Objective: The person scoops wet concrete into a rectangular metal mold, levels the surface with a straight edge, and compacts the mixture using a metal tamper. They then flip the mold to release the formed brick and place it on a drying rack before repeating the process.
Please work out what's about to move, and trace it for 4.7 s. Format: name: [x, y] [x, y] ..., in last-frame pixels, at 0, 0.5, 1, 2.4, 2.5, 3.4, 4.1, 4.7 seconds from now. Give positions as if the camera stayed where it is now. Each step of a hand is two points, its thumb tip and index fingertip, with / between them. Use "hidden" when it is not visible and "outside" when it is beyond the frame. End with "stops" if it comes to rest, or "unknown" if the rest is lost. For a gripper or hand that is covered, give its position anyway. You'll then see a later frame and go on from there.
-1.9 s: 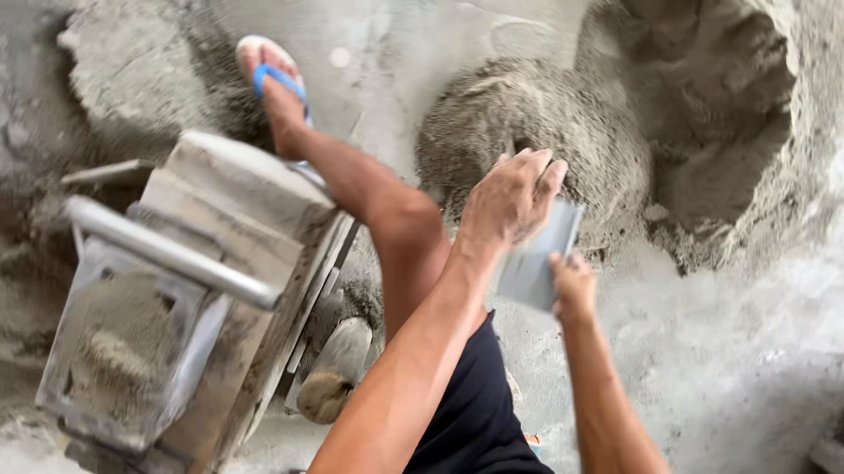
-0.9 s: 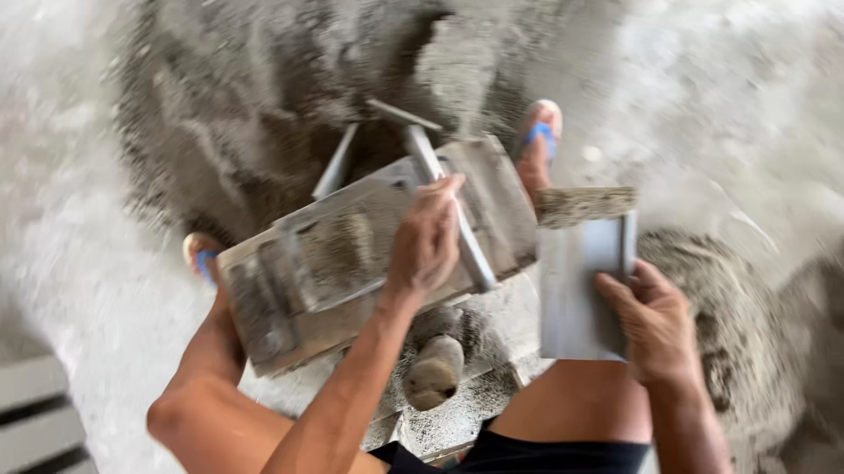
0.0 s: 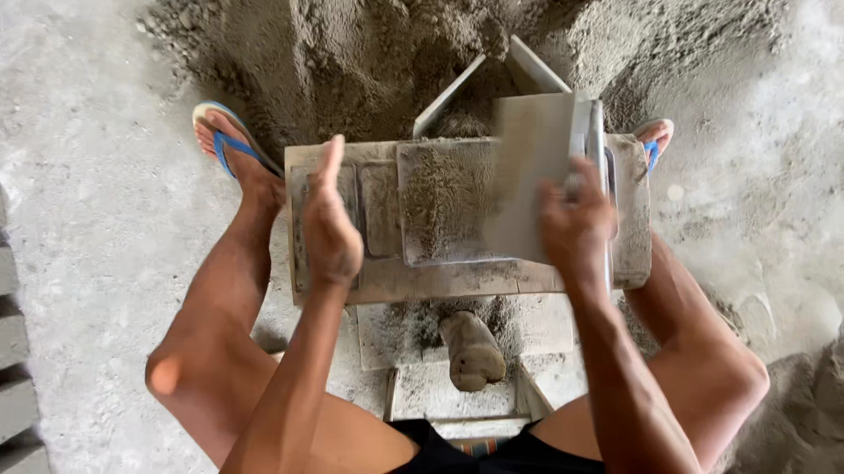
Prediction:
flat metal scraper: [541, 178] [506, 207] [555, 188] [553, 212] [582, 216] [582, 199] [695, 220] [832, 408]
left hand: [321, 197]/[338, 147] [419, 189]/[422, 149] [448, 191]/[445, 149] [445, 195]/[443, 156] [448, 195]/[447, 157] [438, 192]/[416, 150] [624, 193]/[633, 154] outside
right hand: [537, 188]/[559, 162] [505, 219]/[551, 174] [564, 201]/[603, 142] [557, 228]/[613, 194] [590, 226]/[636, 198] [593, 232]/[605, 214] [691, 263]/[698, 251] [814, 453]/outside

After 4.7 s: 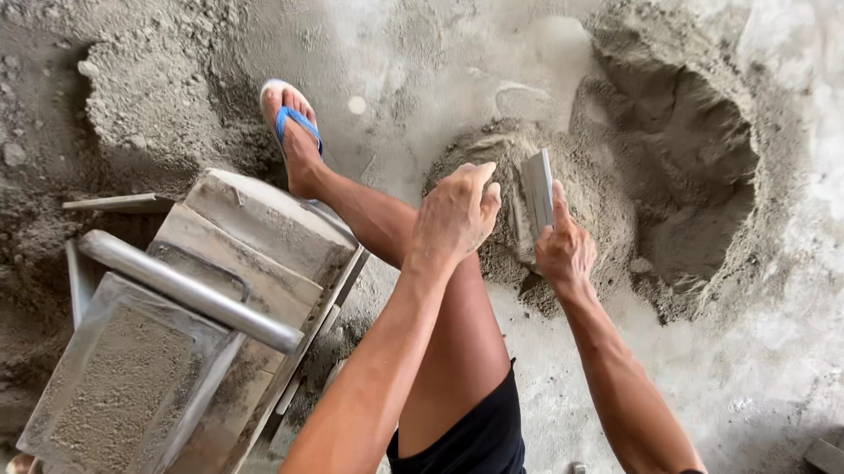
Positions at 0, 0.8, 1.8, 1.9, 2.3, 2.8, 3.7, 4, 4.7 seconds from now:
metal tamping rod: [191, 292] [191, 292] [215, 302] [217, 298] [206, 307] [239, 350] [148, 458] outside [164, 434]
metal press lid with handle: outside outside [169, 380] [177, 364] [174, 366] [170, 363] [143, 395] [135, 394] [123, 408]
left hand: [497, 190]/[494, 172] outside [116, 460]/[71, 445] [136, 433]/[92, 416] [149, 413]/[108, 399] [159, 396]/[103, 375] [144, 465]/[48, 444] stops
right hand: [560, 235]/[564, 190] [114, 471]/[83, 466] [234, 299]/[255, 292] [240, 294]/[258, 287] [227, 300]/[238, 291] [213, 330]/[238, 291] outside/[123, 462] outside/[109, 449] [88, 445]/[149, 435]

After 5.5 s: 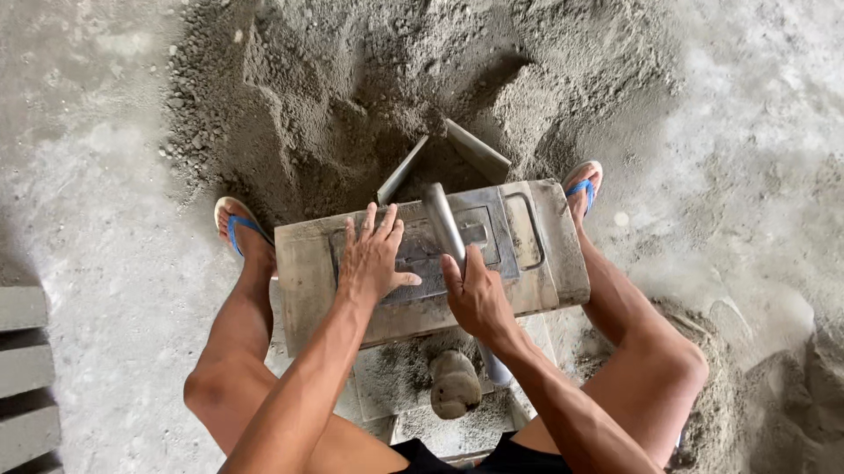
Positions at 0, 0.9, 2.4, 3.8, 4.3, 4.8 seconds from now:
rectangular metal mold with handles: [430, 245] [430, 245] [426, 207] [464, 367] [447, 352] [447, 352]
metal tamping rod: [466, 283] [523, 291] [555, 230] stops
metal press lid with handle: [427, 245] [438, 244] [427, 211] [477, 452] [482, 398] [488, 397]
left hand: [422, 289]/[401, 230] [411, 240]/[377, 216] [333, 173]/[335, 195] [384, 357]/[385, 355] [503, 446]/[490, 395] [502, 438]/[484, 388]
right hand: [438, 263]/[450, 276] [511, 256]/[504, 283] [504, 158]/[503, 161] [534, 340]/[532, 343] [548, 423]/[533, 397] [540, 417]/[529, 390]

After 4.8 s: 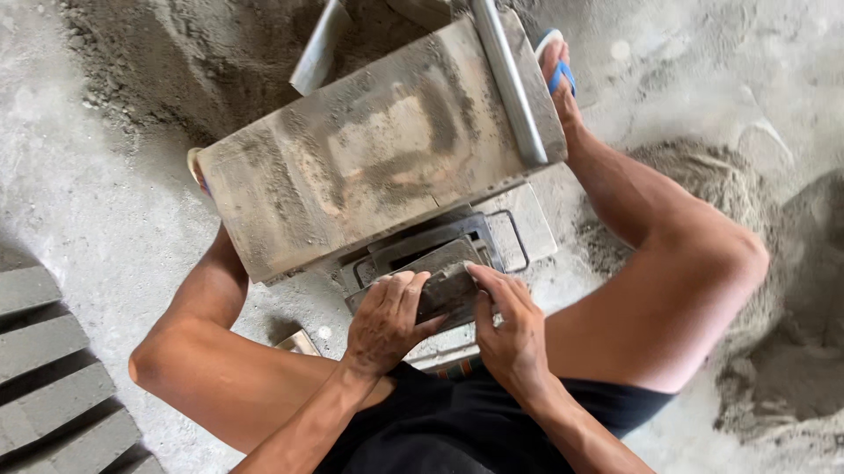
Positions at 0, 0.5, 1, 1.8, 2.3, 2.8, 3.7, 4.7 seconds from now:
metal press lid with handle: [433, 287] [244, 211] [234, 196] stops
gray concrete brick: [428, 283] [428, 283] [428, 283] [436, 268] hidden hidden outside outside
left hand: [453, 325]/[428, 278] [279, 214]/[237, 213] [269, 225]/[271, 223] [320, 262]/[367, 261] unknown
right hand: [486, 297]/[465, 270] [245, 178]/[226, 178] [403, 171]/[376, 161] [516, 213]/[513, 210] unknown

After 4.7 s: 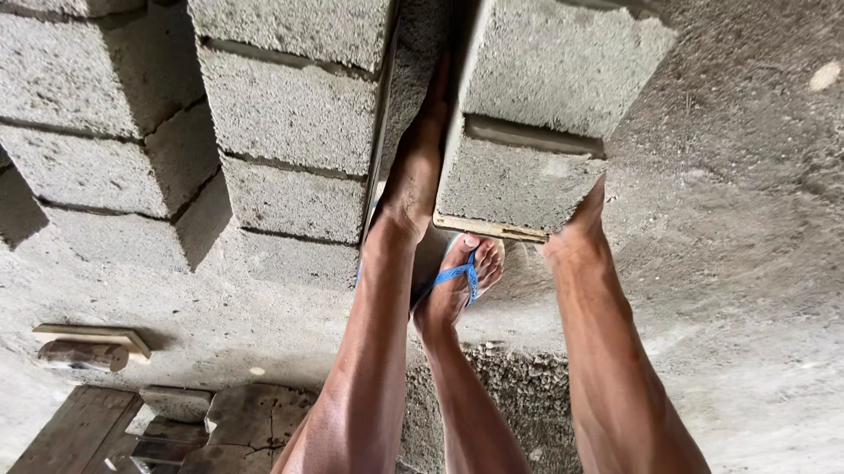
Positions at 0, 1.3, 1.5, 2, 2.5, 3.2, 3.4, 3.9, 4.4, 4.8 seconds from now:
black riveted base plate: [491, 230] [487, 222] [476, 330] [547, 343] outside hidden hidden hidden outside outside
left hand: [435, 101]/[447, 58] [416, 237]/[416, 226] [444, 263]/[449, 233] [462, 288]/[483, 283] unknown
right hand: [611, 163]/[570, 189] [536, 217]/[517, 203] [528, 319]/[522, 285] [599, 368]/[624, 324] unknown

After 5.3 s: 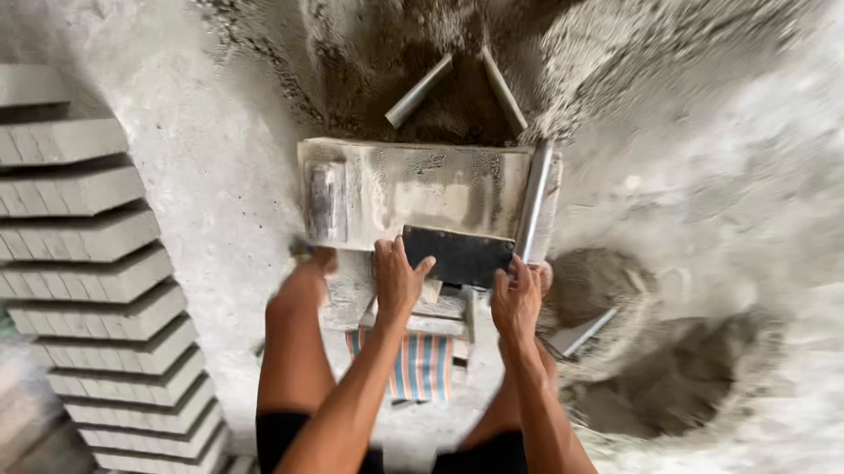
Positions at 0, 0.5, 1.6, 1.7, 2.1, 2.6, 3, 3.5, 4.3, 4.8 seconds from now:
black riveted base plate: [458, 257] [458, 201] [441, 215] stops
stool with striped cushion: [406, 365] [406, 365] [415, 360] [419, 361] [422, 353] stops
left hand: [437, 262]/[401, 240] [442, 205]/[412, 187] [370, 327]/[362, 334] [375, 325]/[366, 333] [387, 311]/[382, 317] [395, 319]/[393, 323] [409, 265]/[408, 272] [399, 290]/[402, 286] [387, 291]/[389, 277] [382, 262]/[387, 267]
right hand: [500, 279]/[513, 263] [480, 212]/[503, 194] [453, 380]/[467, 375] [459, 382]/[468, 383] [460, 363]/[483, 349] [466, 354]/[490, 336] [443, 270]/[445, 255] [440, 274]/[442, 282] [453, 303]/[471, 301] [493, 280]/[493, 284]

